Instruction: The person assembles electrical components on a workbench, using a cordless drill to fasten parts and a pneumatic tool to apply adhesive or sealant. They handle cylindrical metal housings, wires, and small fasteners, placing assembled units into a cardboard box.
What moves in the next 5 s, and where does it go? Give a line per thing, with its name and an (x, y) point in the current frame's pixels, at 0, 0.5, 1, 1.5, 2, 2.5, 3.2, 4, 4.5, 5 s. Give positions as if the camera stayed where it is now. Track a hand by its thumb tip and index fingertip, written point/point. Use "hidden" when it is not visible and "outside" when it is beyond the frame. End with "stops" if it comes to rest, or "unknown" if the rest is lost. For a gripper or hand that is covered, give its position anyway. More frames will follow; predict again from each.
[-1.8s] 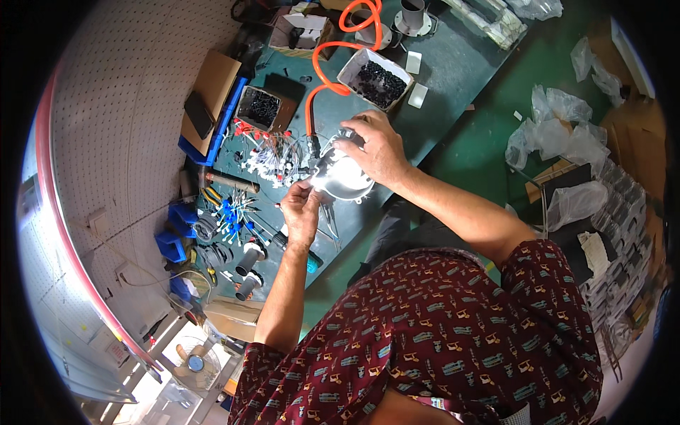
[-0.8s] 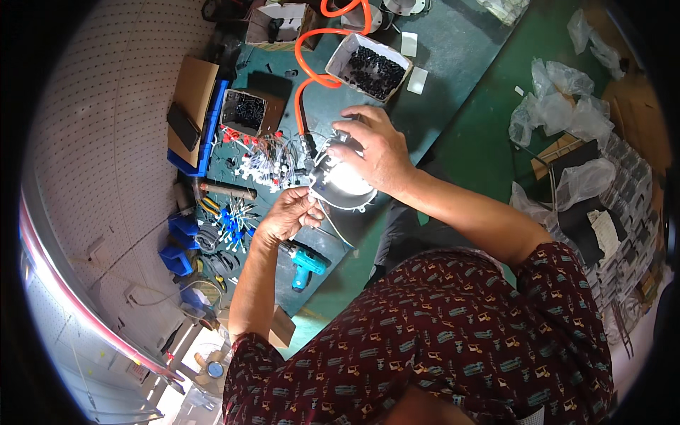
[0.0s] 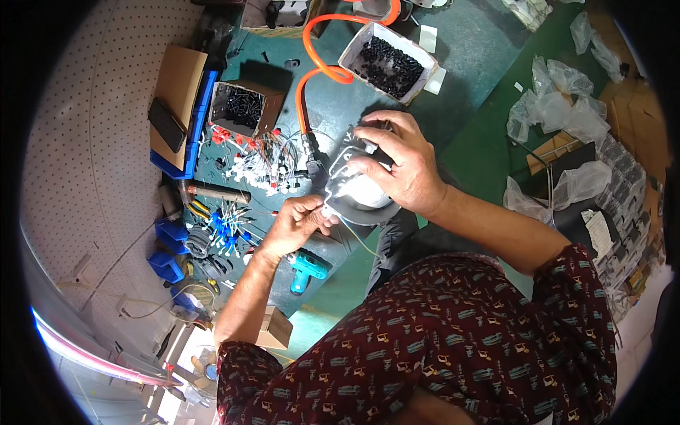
round metal housing with wire lead: (363, 183) (362, 183) (361, 185) (364, 191) (359, 194) (360, 182) (360, 197) stops
left hand: (330, 212)/(334, 216) (337, 211)/(323, 207) (330, 204)/(332, 219) (342, 207)/(347, 215) (344, 191)/(344, 196) (348, 180)/(348, 190) (340, 203)/(347, 212) (355, 222)/(358, 223) (332, 213)/(337, 216) (304, 217)/(313, 219)
right hand: (358, 164)/(362, 134) (360, 163)/(364, 134) (361, 160)/(363, 132) (354, 161)/(351, 133) (360, 152)/(362, 116) (359, 142)/(355, 111) (433, 89)/(430, 91) (506, 118)/(509, 123) (501, 133)/(500, 135) (489, 134)/(490, 138)

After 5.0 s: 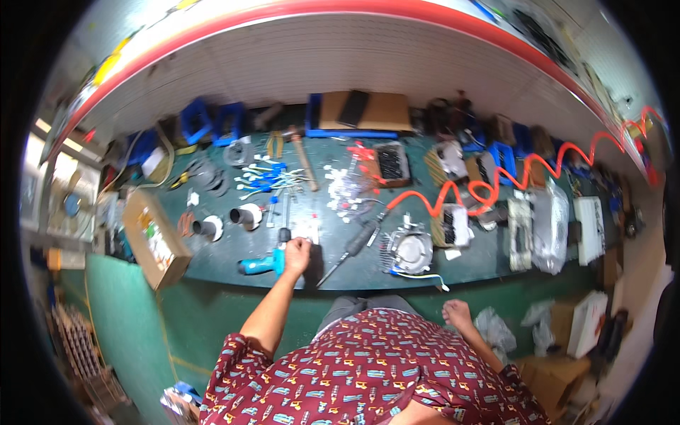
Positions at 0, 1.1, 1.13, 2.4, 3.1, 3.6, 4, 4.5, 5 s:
left hand: (311, 240)/(311, 247) (417, 203)/(418, 217) (424, 207)/(426, 218) (469, 246)/(462, 251) (477, 251)/(468, 252) (473, 256)/(466, 257) (475, 259)/(468, 260) (449, 266)/(444, 267) (430, 262)/(428, 267)
right hand: (445, 307)/(444, 310) (462, 315)/(461, 314) (463, 314)/(462, 314) (487, 287)/(484, 288) (493, 289)/(490, 290) (494, 288)/(491, 289) (494, 286)/(492, 287) (483, 288)/(483, 292) (475, 293)/(473, 295)

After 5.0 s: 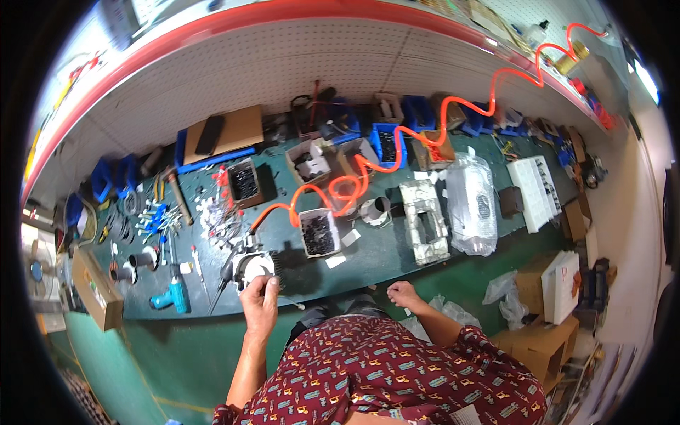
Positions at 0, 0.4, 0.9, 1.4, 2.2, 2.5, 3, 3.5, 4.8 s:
bundle of gray gasket rings: hidden hidden hidden (513, 147) (513, 147) (513, 147) (513, 147) (505, 146) (506, 196)
left hand: (274, 280)/(276, 285) (301, 257)/(302, 262) (375, 239)/(371, 247) (396, 238)/(390, 245) (427, 243)/(424, 239) (458, 232)/(443, 203) (455, 242)/(442, 224) (471, 235)/(453, 221) (476, 249)/(463, 240)
right hand: (388, 291)/(387, 292) (408, 269)/(407, 266) (432, 239)/(430, 237) (448, 261)/(446, 258) (490, 251)/(489, 248) (525, 190)/(525, 187) (509, 151)/(513, 148) (503, 147)/(507, 145) (511, 190)/(510, 192)

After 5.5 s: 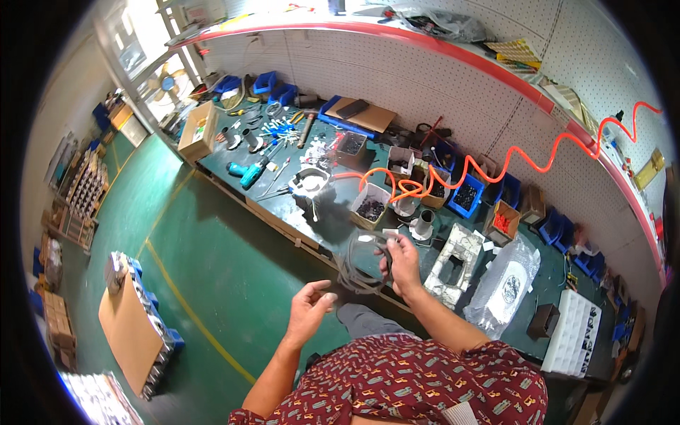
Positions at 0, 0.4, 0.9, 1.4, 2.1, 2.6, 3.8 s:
bundle of gray gasket rings: (363, 263) (397, 162) (415, 172) (394, 154) stops
single gray gasket ring: hidden hidden hidden (352, 155) (315, 178) (317, 188) (316, 191)
left hand: (328, 296)/(328, 285) (264, 266)/(264, 261) (248, 217)/(250, 216) (312, 170)/(320, 174) (293, 179)/(295, 182) (298, 189)/(297, 191) (301, 194)/(296, 195)
right hand: (392, 239)/(386, 236) (418, 155)/(412, 155) (435, 166)/(437, 167) (369, 162)/(370, 158) (324, 200)/(326, 201) (306, 219)/(311, 222) (320, 213)/(324, 212)

